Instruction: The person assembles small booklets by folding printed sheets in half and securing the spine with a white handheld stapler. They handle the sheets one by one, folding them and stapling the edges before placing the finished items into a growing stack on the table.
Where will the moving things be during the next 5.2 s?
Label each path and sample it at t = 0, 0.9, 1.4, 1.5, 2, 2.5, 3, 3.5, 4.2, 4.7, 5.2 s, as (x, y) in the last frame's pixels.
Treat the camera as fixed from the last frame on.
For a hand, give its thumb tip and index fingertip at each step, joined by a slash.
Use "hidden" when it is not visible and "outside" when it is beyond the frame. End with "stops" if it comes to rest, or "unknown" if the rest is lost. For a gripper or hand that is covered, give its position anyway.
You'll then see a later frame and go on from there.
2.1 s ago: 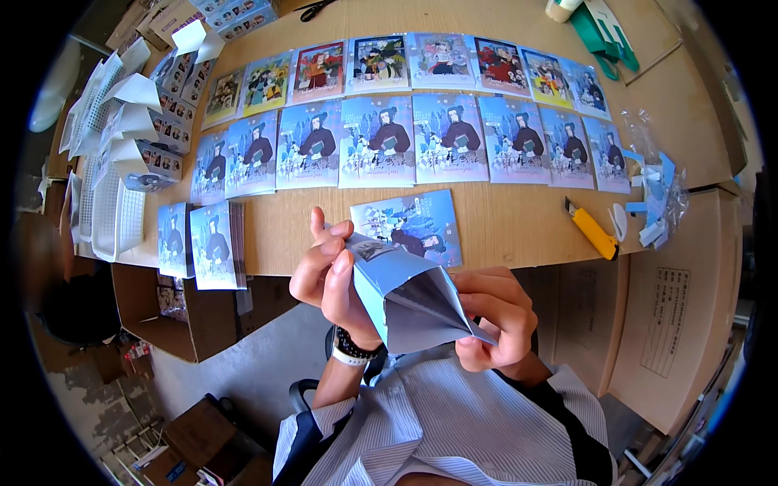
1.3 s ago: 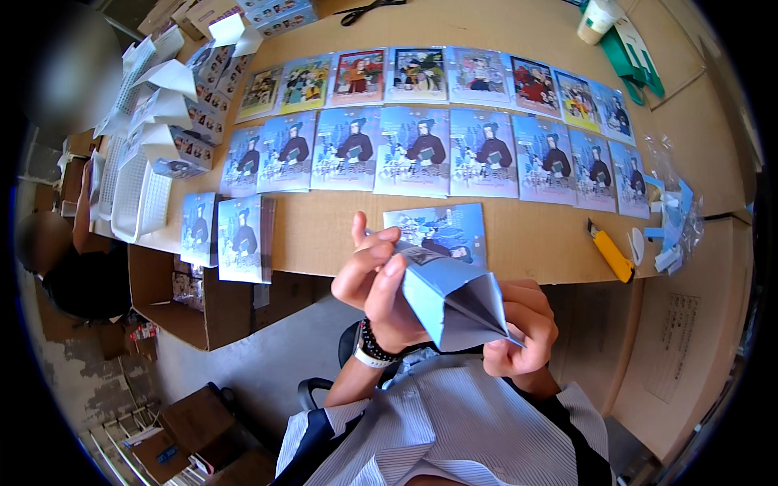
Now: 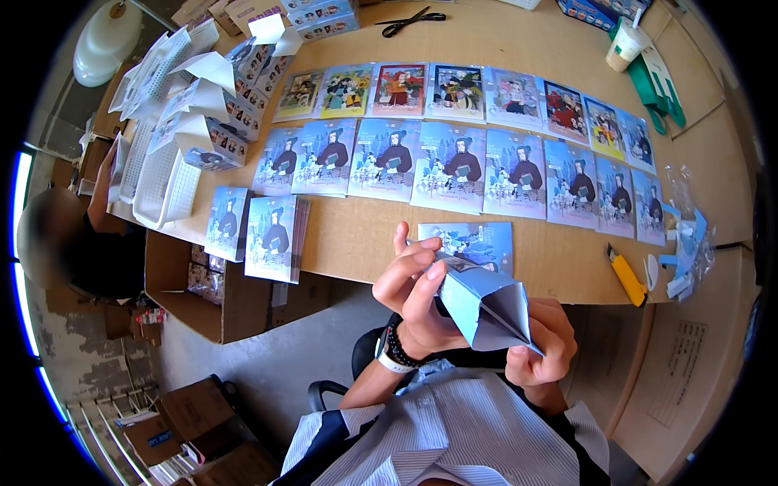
light blue illustrated pouch: (484, 306) (486, 283) (477, 298) (477, 295) (475, 296) (486, 298) (483, 297) (467, 300) (478, 304) (482, 303) (486, 286)
left hand: (461, 272)/(439, 261) (524, 327)/(439, 237) (516, 301)/(440, 249) (519, 313)/(437, 250) (513, 314)/(433, 251) (519, 316)/(444, 252) (515, 315)/(441, 250) (502, 315)/(424, 251) (484, 277)/(439, 257) (508, 293)/(446, 254) (527, 325)/(446, 241)
right hand: (504, 339)/(512, 318) (507, 323)/(518, 303) (507, 329)/(516, 308) (508, 328)/(517, 307) (504, 330)/(520, 309) (512, 333)/(528, 312) (510, 333)/(524, 312) (498, 336)/(512, 314) (506, 341)/(512, 320) (508, 336)/(516, 315) (511, 326)/(522, 304)

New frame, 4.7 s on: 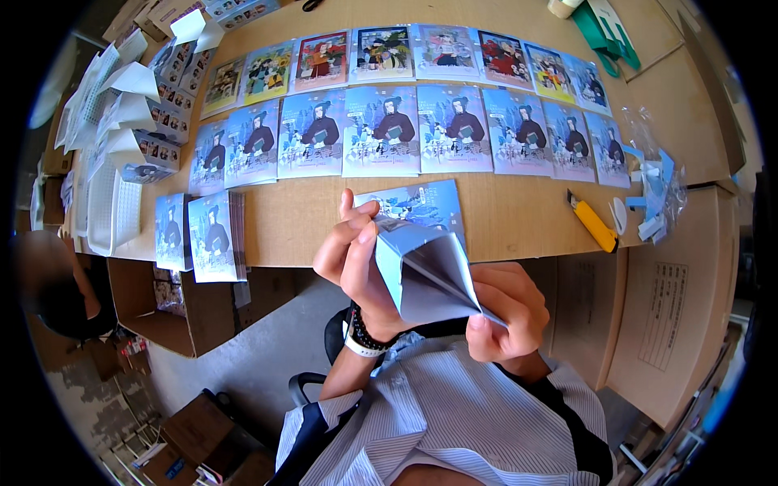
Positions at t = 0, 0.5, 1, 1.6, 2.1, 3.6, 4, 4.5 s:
light blue illustrated pouch: (425, 275) (434, 256) (435, 250) (457, 239) (472, 236) (579, 145) (567, 144) (567, 137)
light blue illustrated pouch: (413, 214) (413, 214) (413, 214) (413, 214) (413, 214) (413, 214) (417, 230) (420, 231)
left hand: (457, 259)/(372, 227) (486, 290)/(371, 211) (482, 287)/(361, 211) (489, 286)/(370, 200) (501, 283)/(397, 200) (436, 269)/(419, 197) (422, 275)/(413, 194) (444, 274)/(385, 182)
right hand: (464, 307)/(467, 284) (465, 295)/(472, 270) (462, 291)/(471, 268) (478, 284)/(484, 261) (486, 281)/(500, 256) (579, 127)/(593, 96) (575, 140)/(580, 121) (561, 145)/(567, 129)

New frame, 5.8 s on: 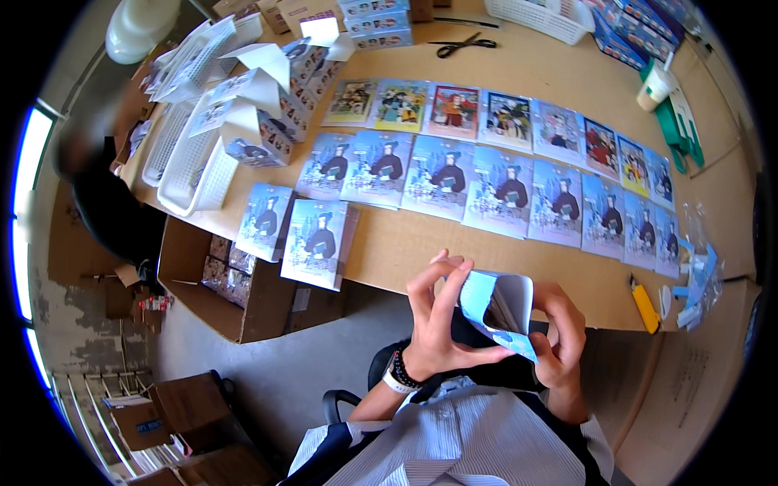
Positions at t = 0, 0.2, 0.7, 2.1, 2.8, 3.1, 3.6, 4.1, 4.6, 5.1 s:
light blue illustrated pouch: (498, 312) (475, 308) (321, 169) (318, 234) (317, 239) hidden hidden hidden hidden hidden
stack of light blue pouches: (320, 243) (320, 243) (320, 243) (320, 243) (321, 245) (311, 259) (488, 297) (486, 284) (505, 287) (514, 293)
left hand: (516, 350)/(463, 261) (503, 346)/(448, 260) (376, 203)/(299, 161) (351, 246)/(313, 211) (317, 278)/(321, 250) (298, 292)/(294, 270) (447, 313)/(447, 282) (465, 289)/(445, 253) (476, 278)/(470, 237) (508, 328)/(525, 273)
right hand: (525, 342)/(523, 296) (509, 332)/(507, 292) (489, 312)/(477, 296) (482, 316)/(467, 312) (473, 326)/(461, 322) (460, 331)/(452, 321) (489, 305)/(516, 279) (499, 293)/(524, 256) (538, 293)/(565, 266) (639, 309)/(649, 290)

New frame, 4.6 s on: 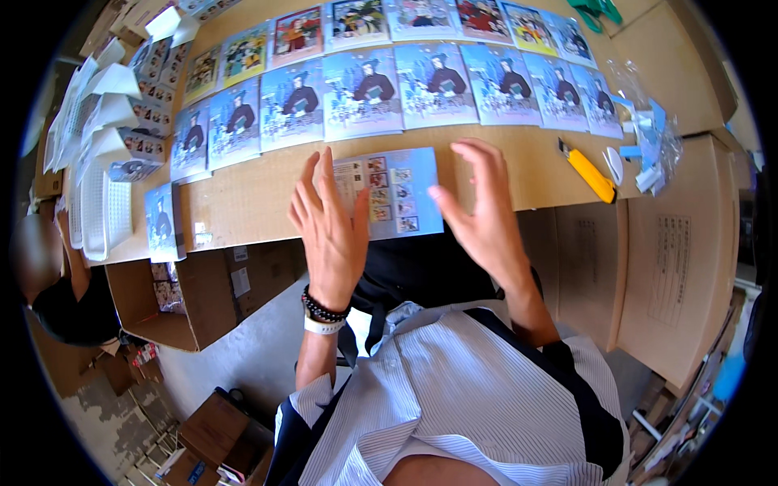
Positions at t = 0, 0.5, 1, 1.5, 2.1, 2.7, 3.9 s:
yellow utility knife: (590, 173) (583, 166) (474, 256) (475, 254) (473, 253) (489, 251) (461, 256)
left hand: (364, 195)/(334, 153) (423, 238)/(418, 171) stops
right hand: (442, 189)/(464, 149) (585, 180)/(591, 156) (476, 271)/(470, 244) (477, 266)/(469, 239) (474, 270)/(469, 240) (492, 267)/(489, 241) (465, 272)/(457, 246)

